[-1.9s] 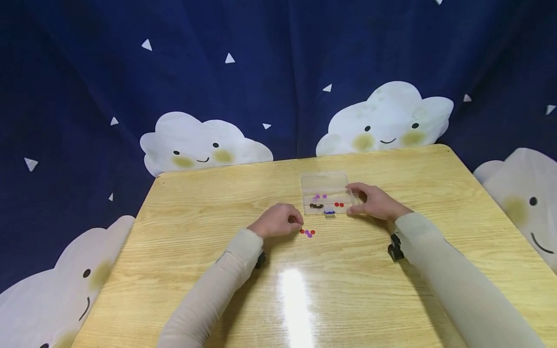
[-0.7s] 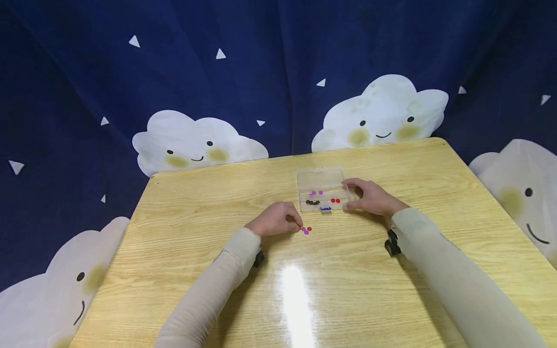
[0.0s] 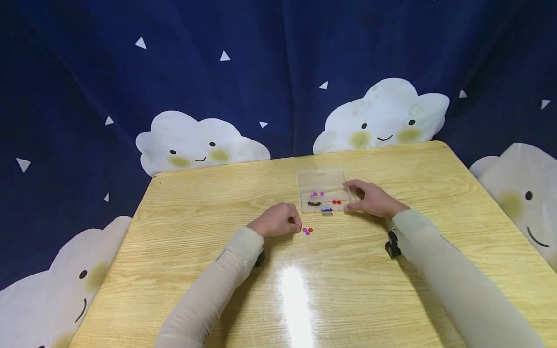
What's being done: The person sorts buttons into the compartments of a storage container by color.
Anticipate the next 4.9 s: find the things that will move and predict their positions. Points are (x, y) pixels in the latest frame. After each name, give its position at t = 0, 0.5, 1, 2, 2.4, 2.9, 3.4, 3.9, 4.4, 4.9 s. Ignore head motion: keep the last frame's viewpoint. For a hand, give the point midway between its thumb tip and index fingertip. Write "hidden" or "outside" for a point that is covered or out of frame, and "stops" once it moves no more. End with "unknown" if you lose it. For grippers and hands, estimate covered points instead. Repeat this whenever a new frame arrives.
red button: (300, 229) (297, 227) (294, 221) (289, 194) (295, 188) (311, 186) (337, 190) (340, 195) (338, 197) (339, 201)
left hand: (302, 230) (299, 228) (296, 222) (292, 196) (297, 189) (313, 186) (337, 190) (341, 195) stops

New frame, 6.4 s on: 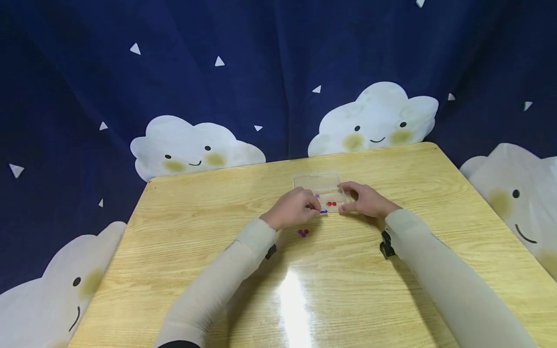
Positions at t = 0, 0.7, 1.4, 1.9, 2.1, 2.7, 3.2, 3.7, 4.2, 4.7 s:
purple button: (300, 231) (300, 231) (301, 232) (301, 231) (301, 232) (299, 231) (295, 223) (291, 213) (290, 200) (296, 192)
left hand: (321, 213) (302, 230) (304, 232) (304, 233) (302, 234) (301, 233) (297, 220) (293, 212) (292, 199) (299, 193)

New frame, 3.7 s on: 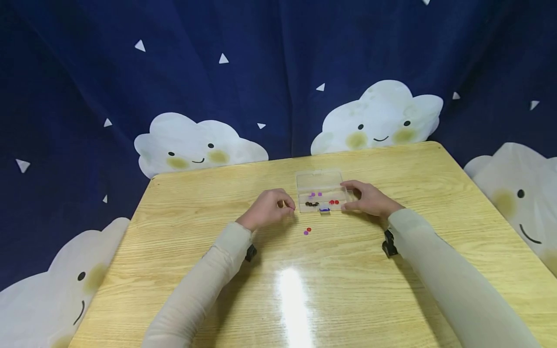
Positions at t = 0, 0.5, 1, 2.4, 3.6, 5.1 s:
purple button: (293, 211) (293, 198) (299, 190) (314, 189) (316, 194) hidden
left hand: (296, 210) (295, 197) (302, 192) (316, 188) (320, 193) (313, 199)

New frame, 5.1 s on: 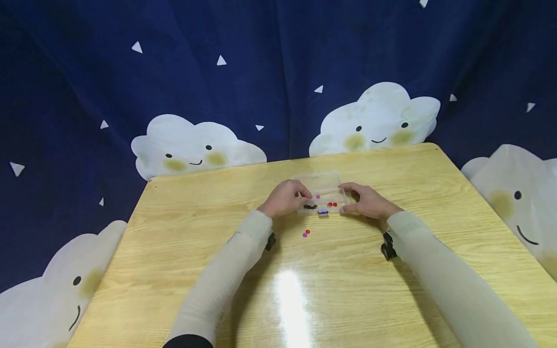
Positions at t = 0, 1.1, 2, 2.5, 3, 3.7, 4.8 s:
left hand: (312, 201) (306, 231) (308, 235) (308, 235) (308, 235) (308, 237) (307, 228)

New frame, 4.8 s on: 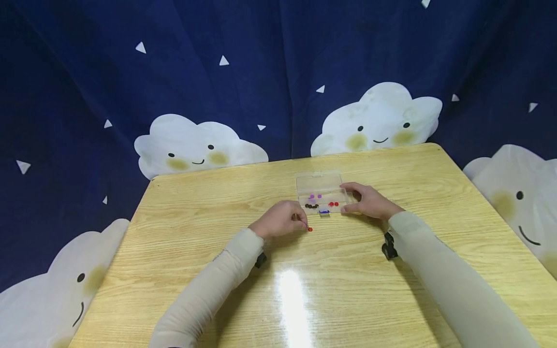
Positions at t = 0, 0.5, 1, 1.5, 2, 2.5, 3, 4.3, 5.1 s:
purple button: (306, 226) (302, 216) (304, 203) (307, 194) (313, 191) (314, 193) (314, 193) (315, 197) (315, 201)
left hand: (308, 227) (304, 217) (305, 204) (308, 193) (315, 191) (315, 192) (317, 192) (317, 195) (313, 204)

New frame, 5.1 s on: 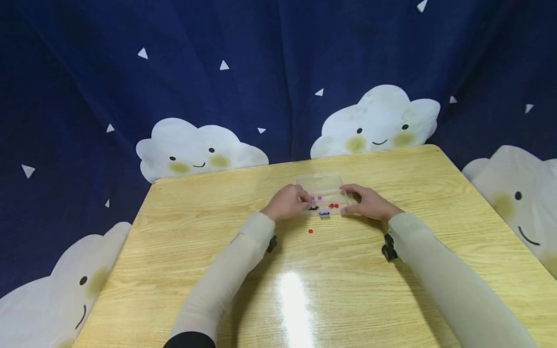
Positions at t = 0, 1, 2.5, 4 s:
red button: (311, 231) (311, 231) (311, 232) (313, 218)
left hand: (313, 205) (312, 230) (311, 232) (314, 219)

